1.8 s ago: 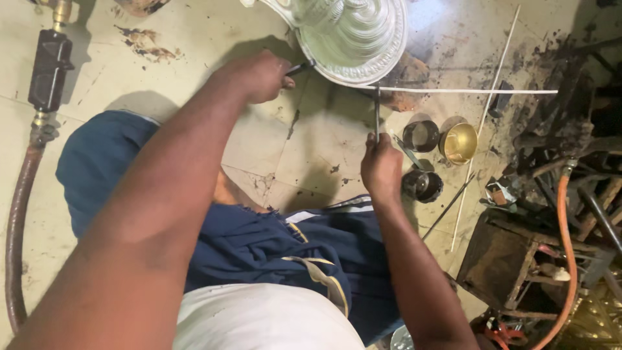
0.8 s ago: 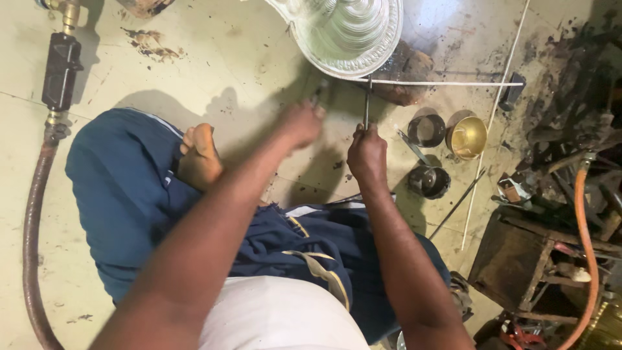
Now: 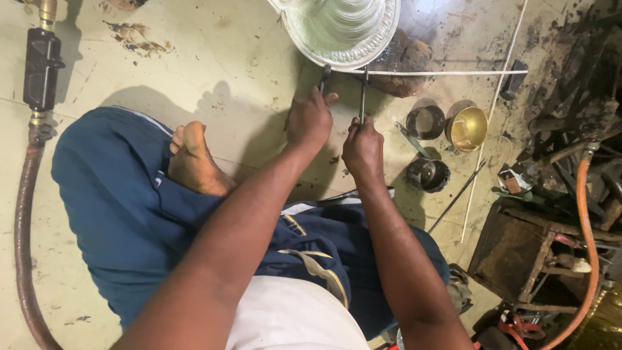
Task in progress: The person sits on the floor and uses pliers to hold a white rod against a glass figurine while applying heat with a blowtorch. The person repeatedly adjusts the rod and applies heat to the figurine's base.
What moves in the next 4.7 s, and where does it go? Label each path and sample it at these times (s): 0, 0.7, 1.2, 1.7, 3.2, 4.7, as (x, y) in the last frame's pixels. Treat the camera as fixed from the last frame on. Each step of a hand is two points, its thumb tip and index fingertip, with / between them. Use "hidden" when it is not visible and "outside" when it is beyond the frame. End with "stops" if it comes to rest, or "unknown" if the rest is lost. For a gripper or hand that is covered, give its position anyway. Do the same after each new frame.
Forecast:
long metal tongs: (363, 101) (373, 111) (396, 130) (422, 121) (431, 107) (446, 65)
long thin white rod: (435, 73) (435, 78) (430, 85) (423, 87) (412, 86) (413, 56)
left hand: (333, 95)/(317, 98) (322, 95)/(311, 100) (320, 95)/(307, 97) (324, 94)/(311, 95) (319, 93)/(311, 97) (311, 92)/(313, 97)
right hand: (355, 119)/(356, 126) (365, 129)/(366, 115) (395, 149)/(390, 138) (429, 141)/(426, 133) (442, 118)/(439, 108) (460, 74)/(461, 65)

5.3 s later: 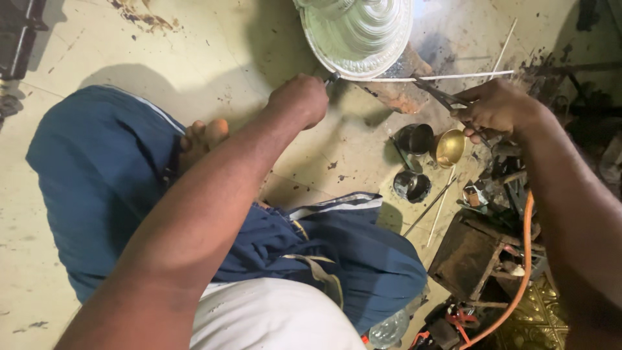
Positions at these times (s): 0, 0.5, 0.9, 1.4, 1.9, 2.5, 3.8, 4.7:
small dark pliers: (330, 81) (330, 80) (328, 79) (344, 92) (348, 85) (351, 85) stops
long metal tongs: (447, 100) (444, 100) (442, 98) (443, 99) (442, 97) (446, 98) (449, 61) (448, 50)
long thin white rod: (428, 78) (429, 77) (430, 76) (432, 74) (436, 72) (441, 69) (425, 35) (416, 31)
left hand: (316, 95)/(314, 97) (309, 103)/(309, 96) (320, 102)/(309, 93) (348, 109)/(334, 105) (353, 105)/(339, 101) (348, 98)/(340, 103) (342, 98)/(341, 102) (341, 101)/(341, 104)
right hand: (464, 116)/(453, 111) (453, 115)/(450, 105) (451, 115)/(450, 109) (452, 114)/(447, 103) (451, 114)/(447, 101) (452, 115)/(450, 100) (462, 80)/(457, 63) (466, 67)/(464, 50)

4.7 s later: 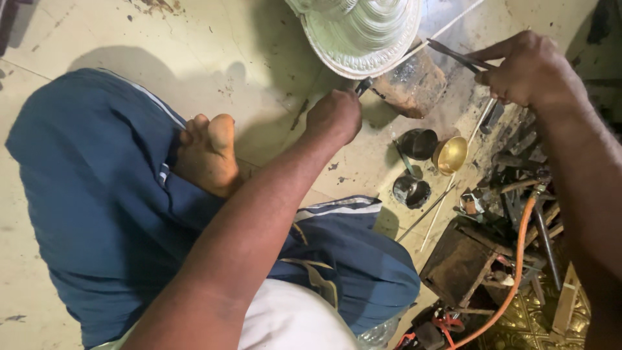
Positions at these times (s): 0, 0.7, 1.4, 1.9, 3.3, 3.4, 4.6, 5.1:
small dark pliers: (363, 87) (363, 88) (355, 87) (351, 88) (345, 94) (341, 89) (345, 81) (343, 79)
long metal tongs: (464, 60) (463, 68) (388, 116) (375, 117) (348, 125) (344, 120) (340, 116) (341, 115)
long thin white rod: (433, 37) (432, 37) (435, 34) (442, 29) (450, 108) (444, 109) (444, 106) (443, 112)
ornate silvery-white figurine: (358, 27) (356, 26) (337, 7) outside (388, 20) stops
left hand: (349, 104)/(348, 107) (356, 104)/(348, 105) (353, 103)/(341, 103) (351, 104)/(338, 105) (335, 106)/(326, 97) (334, 106)/(322, 96) (336, 96)/(325, 94) (333, 87)/(322, 89)
right hand: (481, 80)/(480, 61) (472, 86)/(477, 73) (383, 143)/(379, 131) (373, 137)/(370, 125) (335, 138)/(330, 133) (330, 134)/(327, 135) (324, 135)/(323, 130) (328, 131)/(323, 134)

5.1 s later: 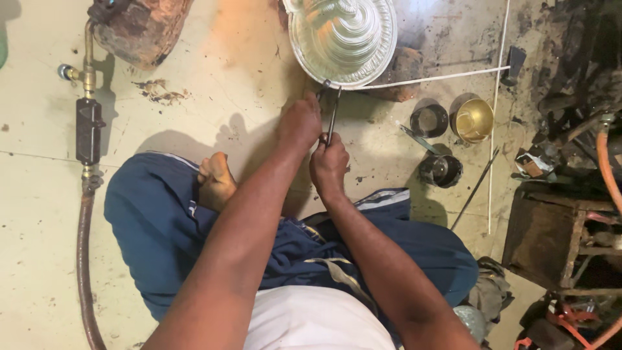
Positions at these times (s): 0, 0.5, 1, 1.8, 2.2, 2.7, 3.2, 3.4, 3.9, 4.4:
long metal tongs: (332, 121) (346, 140) (335, 166) (359, 166) stops
metal tweezers: (420, 141) (420, 141) (420, 141) (420, 141) (420, 141) (420, 141) (414, 133) (395, 141) (390, 146) (458, 136)
long thin white rod: (426, 80) (432, 79) (431, 82) (461, 74) (434, 71) (430, 79) stops
ornate silvery-white figurine: (342, 34) (343, 29) (335, 4) (350, 6) (336, 19) (334, 24) (332, 16) (332, 16) (330, 18) (335, 26)
left hand: (315, 101)/(311, 106) (320, 105)/(313, 106) (320, 108)/(313, 110) (331, 104)/(328, 87) (316, 114)/(309, 110) (317, 109)/(308, 102) (316, 110)/(308, 106) (313, 109)/(305, 104) (312, 107)/(305, 103) (318, 110)/(309, 104)
right hand: (325, 137)/(324, 141) (338, 165)/(344, 151) (336, 197)/(347, 165) (407, 217)/(402, 195) (388, 196)/(385, 176) (445, 184)/(444, 169) (418, 145)/(419, 152) (403, 150)/(403, 146) (397, 157)/(396, 142) (472, 150)/(469, 142)

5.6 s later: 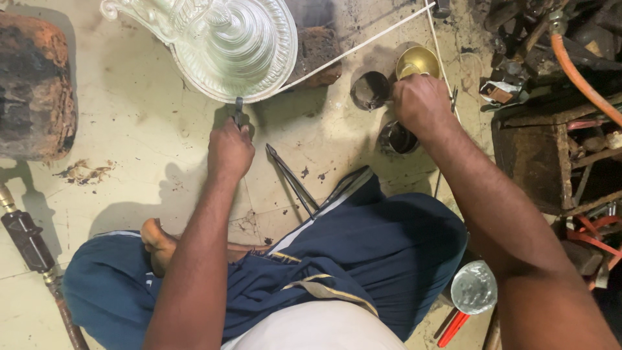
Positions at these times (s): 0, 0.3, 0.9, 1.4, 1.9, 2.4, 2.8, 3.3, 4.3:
metal tweezers: (391, 99) (387, 101) (389, 101) (408, 100) (413, 142) (406, 138) (417, 138) (398, 152) (396, 136)
right hand: (401, 93)/(402, 104) (399, 98)/(400, 106) (392, 109)/(401, 112) (431, 103)/(428, 97) (430, 147)/(422, 144) (419, 144)/(414, 143) (423, 143)/(419, 144) (412, 148)/(405, 149) (406, 142)/(398, 142)

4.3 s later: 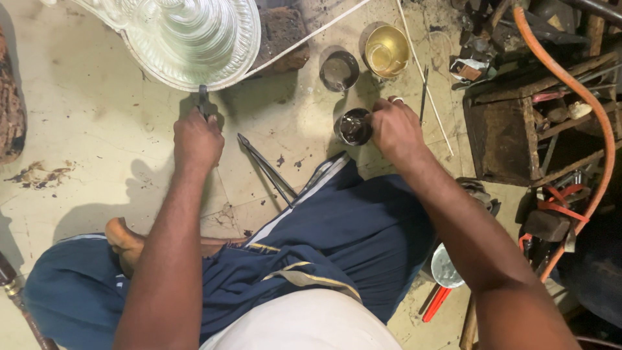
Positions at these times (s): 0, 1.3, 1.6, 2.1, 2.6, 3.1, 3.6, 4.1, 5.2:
long metal tongs: (266, 169) (266, 169) (266, 169) (266, 169) (266, 169) (266, 169) (258, 158) (268, 145) (256, 116)
metal tweezers: (364, 119) (264, 79) (235, 79) (219, 84) (214, 83) (258, 109) (284, 128) stops
long thin white rod: (309, 37) (313, 37) (326, 23) (312, 30) (312, 30) (292, 44) (297, 41) (299, 40) (318, 22)
ornate silvery-white figurine: (178, 31) (200, 36) (194, 37) (193, 41) (196, 39) (194, 38) (196, 34) (193, 33) (193, 22)
right hand: (374, 124)/(367, 125) (293, 81)/(276, 80) (259, 70)/(244, 77) (246, 76)/(229, 83) (231, 75)/(221, 81) (266, 113)/(262, 110) (262, 180)/(273, 171) (265, 160)/(274, 162) (253, 139)/(257, 140)

